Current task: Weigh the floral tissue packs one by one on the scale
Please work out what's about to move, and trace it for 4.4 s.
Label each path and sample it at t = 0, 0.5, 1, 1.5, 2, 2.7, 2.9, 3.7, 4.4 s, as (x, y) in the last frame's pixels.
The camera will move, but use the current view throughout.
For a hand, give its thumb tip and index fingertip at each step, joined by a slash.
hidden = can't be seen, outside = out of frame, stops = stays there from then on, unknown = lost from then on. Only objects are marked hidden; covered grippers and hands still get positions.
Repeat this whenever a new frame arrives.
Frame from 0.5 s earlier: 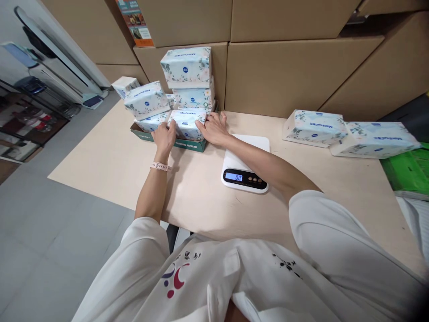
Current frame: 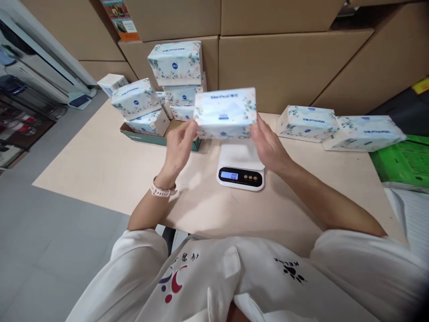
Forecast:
floral tissue pack: (225, 113) (248, 141) stops
right hand: (251, 122)/(241, 108) (273, 149)/(263, 139) (294, 154)/(280, 150) (294, 155)/(277, 152) (296, 154)/(274, 156) (295, 154)/(273, 157) (295, 154)/(273, 157) (294, 154)/(272, 163) (294, 154)/(272, 163)

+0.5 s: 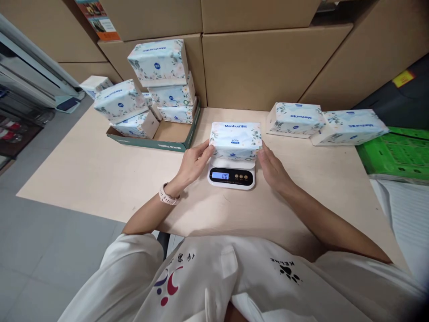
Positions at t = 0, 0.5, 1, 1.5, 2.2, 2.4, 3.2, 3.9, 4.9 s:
floral tissue pack: (235, 140) (236, 140) (236, 140) (236, 140) (236, 140) (236, 140) (236, 140) (236, 140) (321, 104)
left hand: (213, 145)/(218, 148) (197, 143)/(201, 143) (199, 145)/(202, 144) (199, 145)/(202, 144) (199, 146)/(202, 145) (199, 146)/(202, 145) (199, 147)/(202, 145) (200, 147)/(202, 145) (294, 131)/(294, 108)
right hand: (259, 148)/(251, 137) (281, 152)/(269, 147) (281, 152)/(266, 150) (283, 152)/(263, 154) (282, 151)/(262, 155) (282, 151)/(262, 155) (282, 152)/(262, 161) (281, 152)/(261, 161) unknown

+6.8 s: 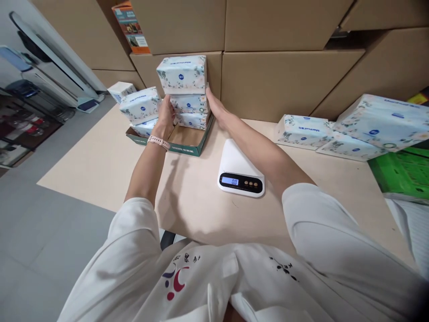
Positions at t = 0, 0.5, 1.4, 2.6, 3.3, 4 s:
floral tissue pack: (209, 108) (224, 114) (248, 151) stops
floral tissue pack: (197, 83) (208, 91) (246, 111) (169, 121) (173, 128) (173, 128)

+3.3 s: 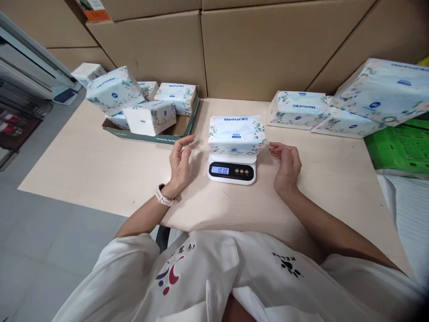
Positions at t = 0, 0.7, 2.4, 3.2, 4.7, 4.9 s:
floral tissue pack: (237, 135) (237, 135) (323, 80) (322, 81) stops
floral tissue pack: (150, 118) (150, 118) (150, 118) (150, 118) (167, 120) (157, 119)
left hand: (190, 143)/(194, 139) (193, 141)/(206, 142) (295, 70)/(297, 74) (303, 83)/(299, 76) unknown
right hand: (284, 147)/(274, 152) (285, 148)/(271, 152) (328, 99)/(359, 73) (331, 101)/(352, 82) (167, 97)/(168, 106) (169, 96)/(167, 107)

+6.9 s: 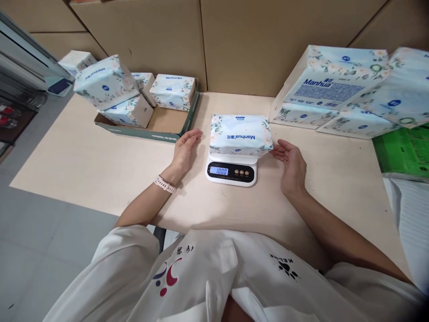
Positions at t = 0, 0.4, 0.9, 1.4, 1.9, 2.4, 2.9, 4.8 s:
right hand: (293, 147)/(277, 142) (292, 147)/(273, 145) (293, 148)/(270, 147) (291, 147)/(270, 148) (289, 148)/(270, 149) (286, 149)/(270, 149) (275, 152)/(269, 150) (137, 51)/(139, 80)

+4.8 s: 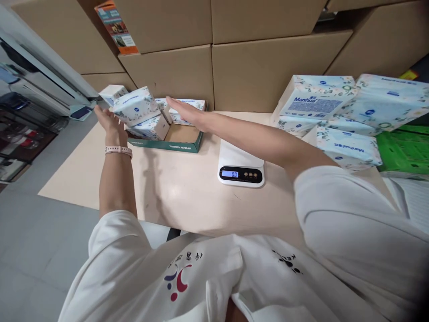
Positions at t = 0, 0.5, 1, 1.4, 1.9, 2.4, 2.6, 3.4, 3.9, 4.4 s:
floral tissue pack: (135, 106) (136, 103) (244, 129) (249, 138) stops

